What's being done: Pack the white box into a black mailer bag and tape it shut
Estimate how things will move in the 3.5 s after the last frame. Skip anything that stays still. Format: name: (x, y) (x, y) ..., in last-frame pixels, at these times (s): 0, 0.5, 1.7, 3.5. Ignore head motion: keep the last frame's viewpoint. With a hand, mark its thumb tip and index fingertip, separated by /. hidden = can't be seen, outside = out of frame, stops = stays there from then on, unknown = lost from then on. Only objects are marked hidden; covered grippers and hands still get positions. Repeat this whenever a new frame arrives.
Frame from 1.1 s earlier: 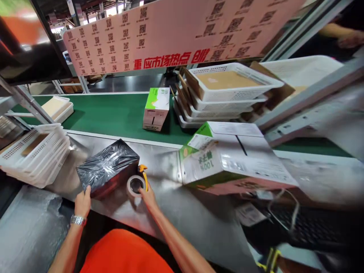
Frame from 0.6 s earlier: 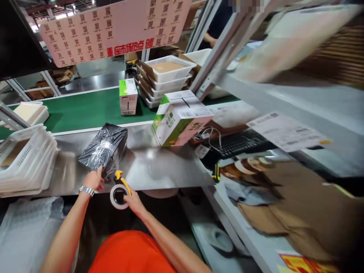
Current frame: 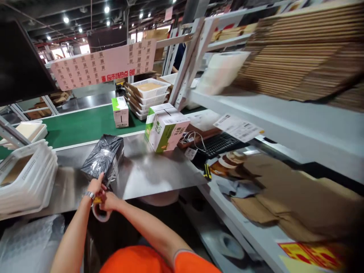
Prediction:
box wrapped in black mailer bag: (104, 159) (104, 162) (107, 160) (116, 165)
tape roll with yellow cutter: (101, 210) (152, 154) (143, 148) (143, 148)
white shipping label: (238, 127) (238, 127) (238, 127) (199, 141)
left hand: (103, 173)/(106, 189) (91, 166)/(77, 170) (95, 163)/(89, 168) (135, 175)/(133, 171)
right hand: (99, 202)/(102, 199) (150, 158)/(150, 154) unknown

